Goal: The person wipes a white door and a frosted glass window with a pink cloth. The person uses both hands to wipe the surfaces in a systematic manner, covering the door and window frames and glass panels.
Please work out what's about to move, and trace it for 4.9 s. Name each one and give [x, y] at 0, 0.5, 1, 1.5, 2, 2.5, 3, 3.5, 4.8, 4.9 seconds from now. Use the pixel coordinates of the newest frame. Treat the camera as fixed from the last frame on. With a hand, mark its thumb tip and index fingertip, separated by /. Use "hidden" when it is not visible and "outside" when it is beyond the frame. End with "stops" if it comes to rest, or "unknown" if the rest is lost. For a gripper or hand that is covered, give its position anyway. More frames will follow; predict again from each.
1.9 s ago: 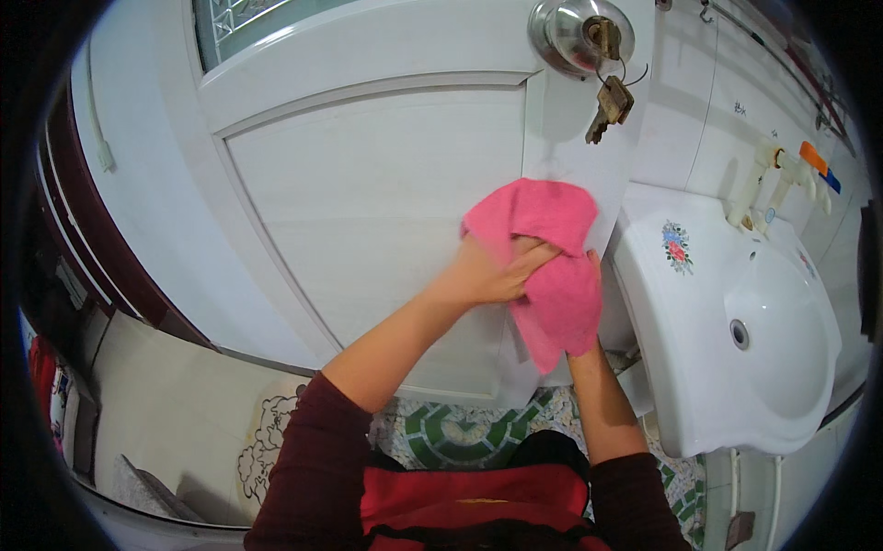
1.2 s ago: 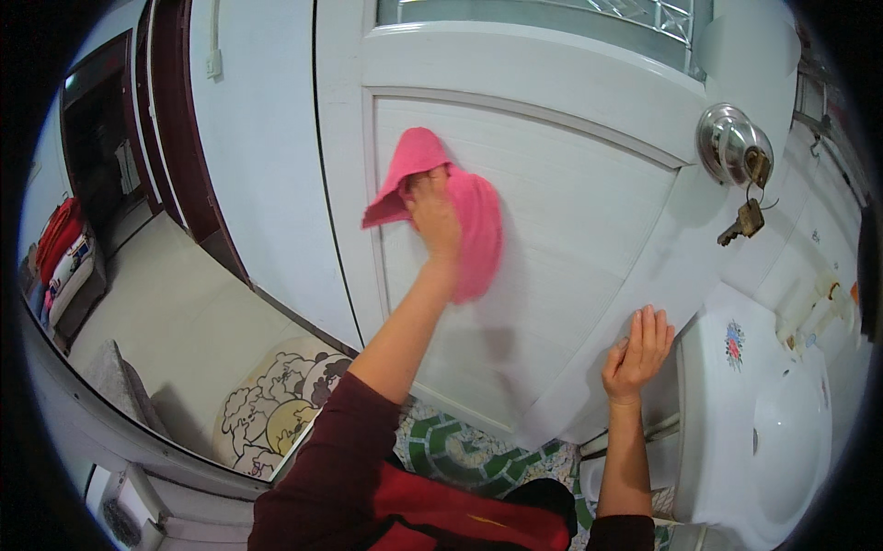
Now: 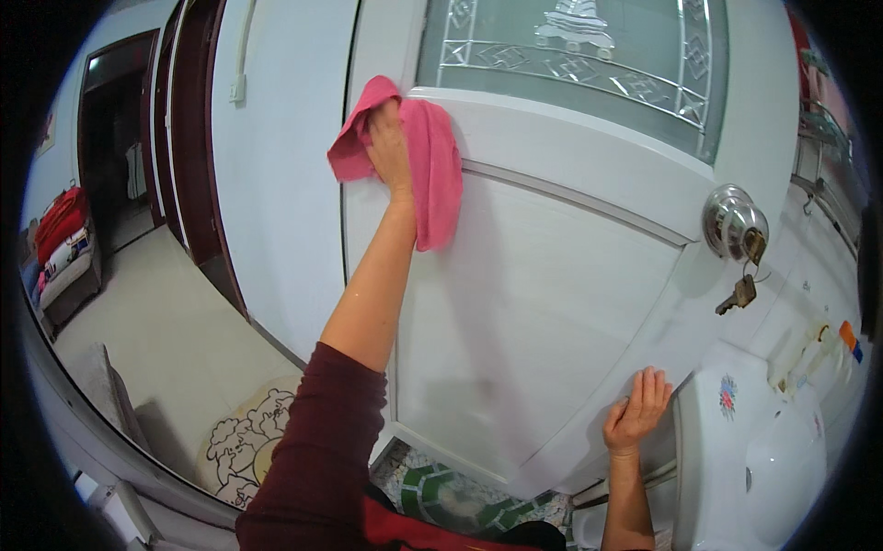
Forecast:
pink cloth: [411, 154] [643, 190] [637, 212] [643, 300] [623, 433] [647, 355] [649, 343] [659, 334] [636, 364] [643, 357]
left hand: [424, 116]/[402, 108] [655, 164]/[659, 123] [658, 201]/[679, 164] [636, 295]/[665, 274] [623, 404]/[642, 386] [518, 507]/outside [402, 544]/outside [373, 485]/outside [635, 419]/[663, 374] [643, 406]/[670, 363]
right hand: [630, 402]/[642, 373] [621, 404]/[633, 376] [621, 403]/[631, 374] [615, 402]/[627, 381] [656, 439]/[640, 404] [625, 363]/[674, 327] [626, 352]/[672, 312] [632, 338]/[679, 295] [611, 362]/[635, 339] [621, 345]/[644, 322]

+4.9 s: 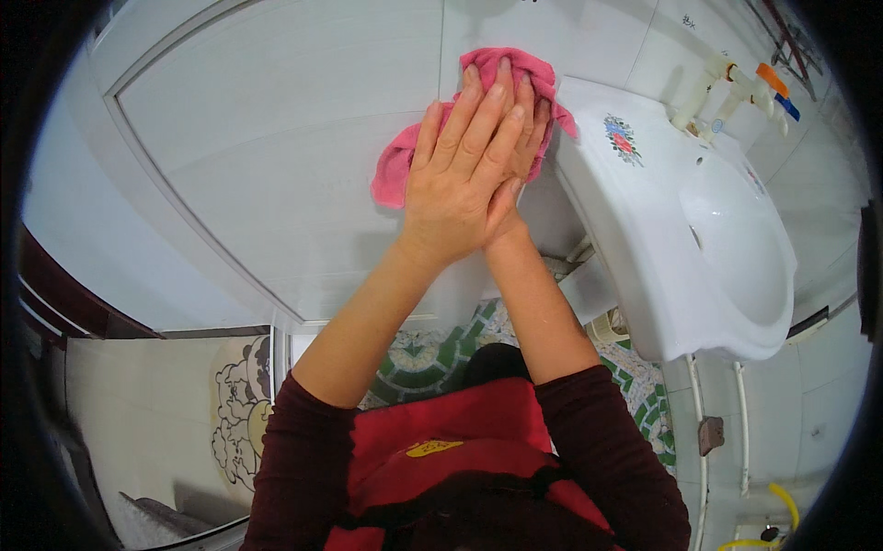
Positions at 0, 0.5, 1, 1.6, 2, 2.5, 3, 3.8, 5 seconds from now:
pink cloth: [479, 121] [563, 237] [606, 256] [605, 249] [597, 248] [618, 286] [655, 364] [731, 363] [513, 130]
left hand: [511, 181]/[516, 114] [433, 155]/[441, 108] [442, 147]/[460, 105] [439, 148]/[453, 104] [438, 147]/[455, 106] [437, 150]/[453, 107] [431, 153]/[445, 109] [545, 272]/[575, 223] [467, 202]/[463, 145]
right hand: [444, 120]/[464, 82] [543, 261]/[537, 219] [598, 287]/[600, 252] [593, 268]/[597, 251] [591, 267]/[593, 245] [614, 299]/[617, 254] [667, 355]/[697, 325] [738, 353]/[766, 330] [464, 169]/[481, 116]

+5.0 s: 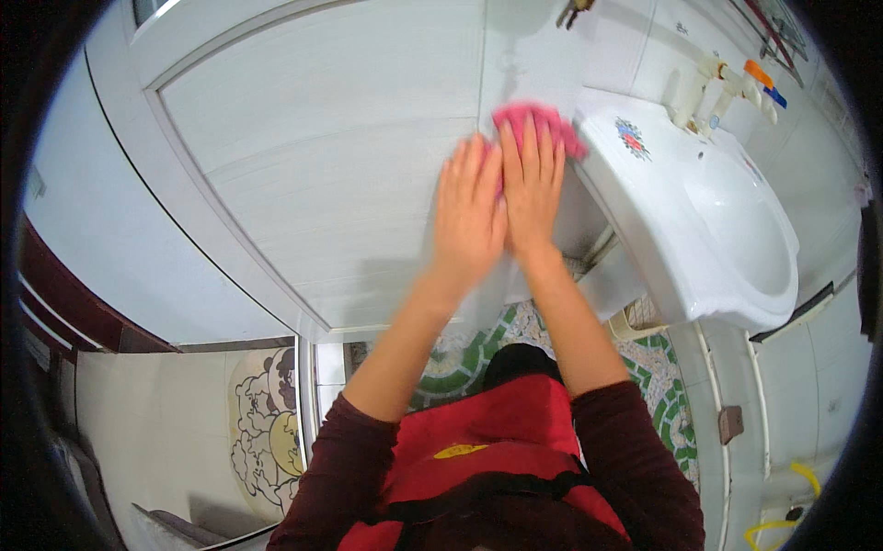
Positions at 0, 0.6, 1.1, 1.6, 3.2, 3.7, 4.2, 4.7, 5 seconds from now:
pink cloth: [534, 135] [461, 112] [412, 151] [386, 244] [416, 231] [467, 184] [489, 247] [478, 190] [445, 247]
left hand: [497, 201]/[493, 148] [506, 191]/[481, 125] [471, 214]/[434, 160] [438, 273]/[387, 249] unknown
right hand: [492, 172]/[506, 123] [438, 128]/[447, 82] [397, 167]/[389, 126] [382, 257]/[357, 239] [425, 250]/[385, 236] [467, 195]/[446, 175] [491, 266]/[472, 237] [465, 206]/[463, 173] [435, 264]/[423, 243]

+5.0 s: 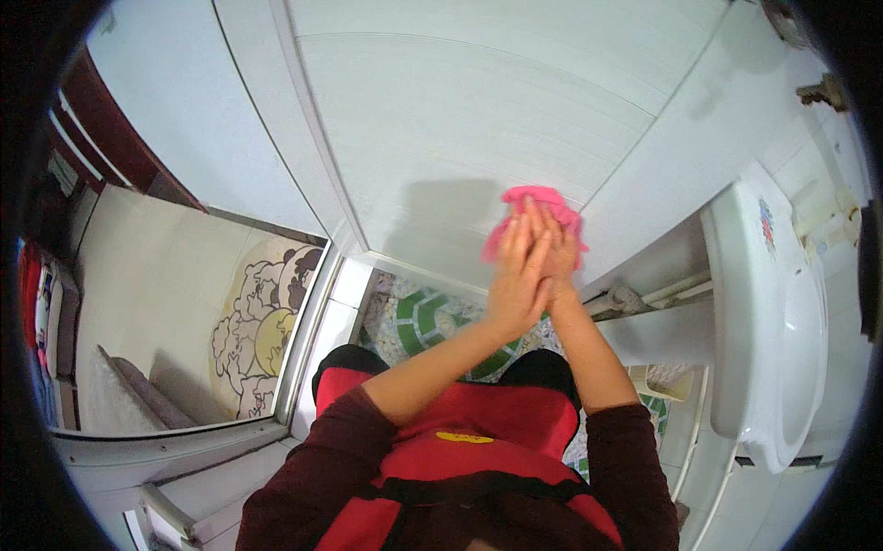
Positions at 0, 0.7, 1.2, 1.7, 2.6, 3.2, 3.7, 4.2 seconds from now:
pink cloth: [534, 225] [497, 212] [406, 216] [395, 226] [389, 252] [521, 287] [413, 342] [282, 252]
left hand: [547, 282]/[544, 232] [519, 265]/[489, 216] [434, 243]/[388, 219] [404, 244]/[367, 230] [392, 257]/[370, 255] [481, 308]/[481, 312] [414, 358]/[404, 354] [269, 281]/[277, 269]
right hand: [514, 235]/[514, 208] [491, 224]/[479, 199] [408, 237]/[390, 208] [392, 242]/[380, 228] [398, 272]/[378, 262] [517, 307]/[505, 299] [433, 325]/[428, 334] [274, 259]/[288, 237]

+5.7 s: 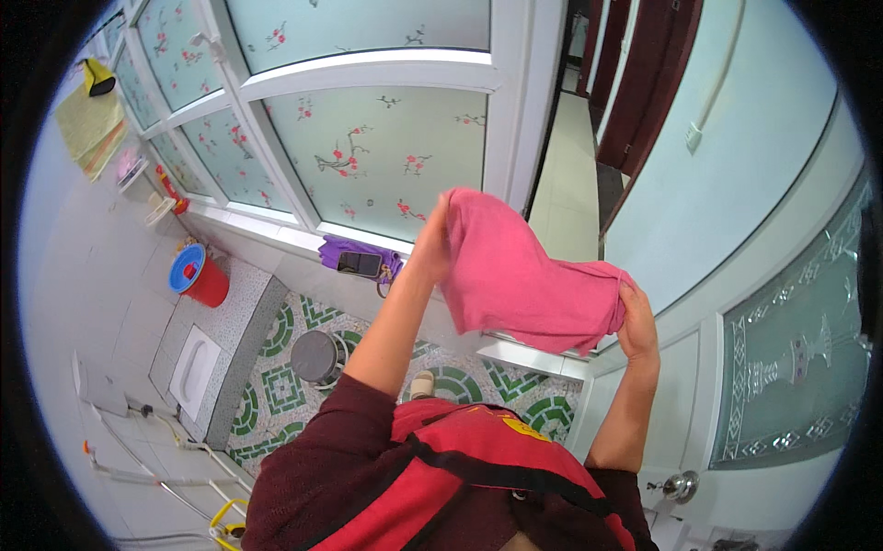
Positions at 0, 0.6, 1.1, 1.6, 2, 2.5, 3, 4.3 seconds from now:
pink cloth: [524, 280] [478, 276] [415, 130] [390, 77] [315, 80] [285, 84] [298, 82] [460, 78]
left hand: [449, 199]/[479, 207] [382, 242]/[392, 242] [333, 98]/[342, 87] [374, 95]/[360, 64] [303, 94]/[288, 70] [271, 89]/[263, 72] [281, 89]/[272, 71] [436, 85]/[435, 54]
right hand: [621, 285]/[604, 270] [568, 263]/[561, 261] [546, 108]/[545, 90] [432, 95]/[414, 54] [349, 79]/[321, 64] [310, 85]/[284, 71] [331, 83]/[303, 70] [500, 103]/[480, 77]

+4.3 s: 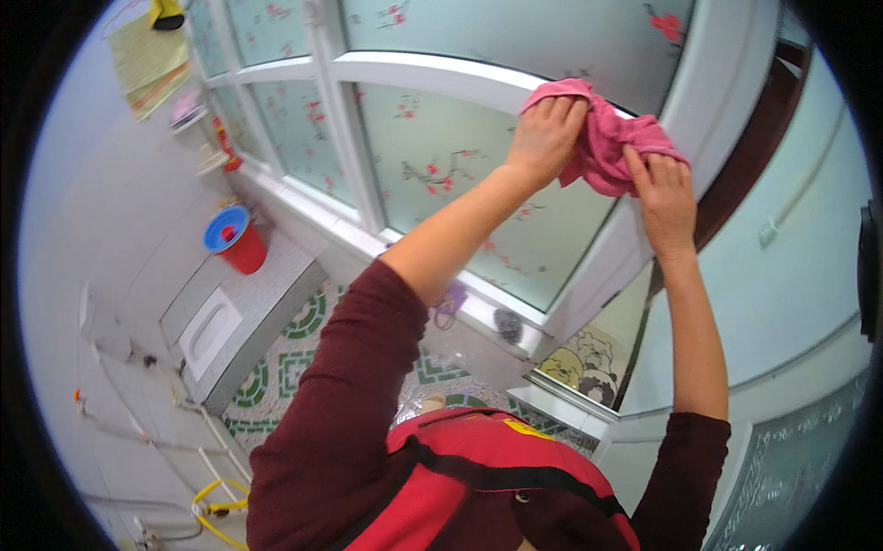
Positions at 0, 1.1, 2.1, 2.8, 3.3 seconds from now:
pink cloth: [607, 138] [701, 90] [667, 152] outside outside
left hand: [574, 134]/[585, 99] [697, 107]/[677, 56] [649, 172]/[659, 139] outside [707, 30]/outside
right hand: [641, 180]/[631, 146] [714, 93]/[728, 63] [653, 178]/[673, 149] unknown

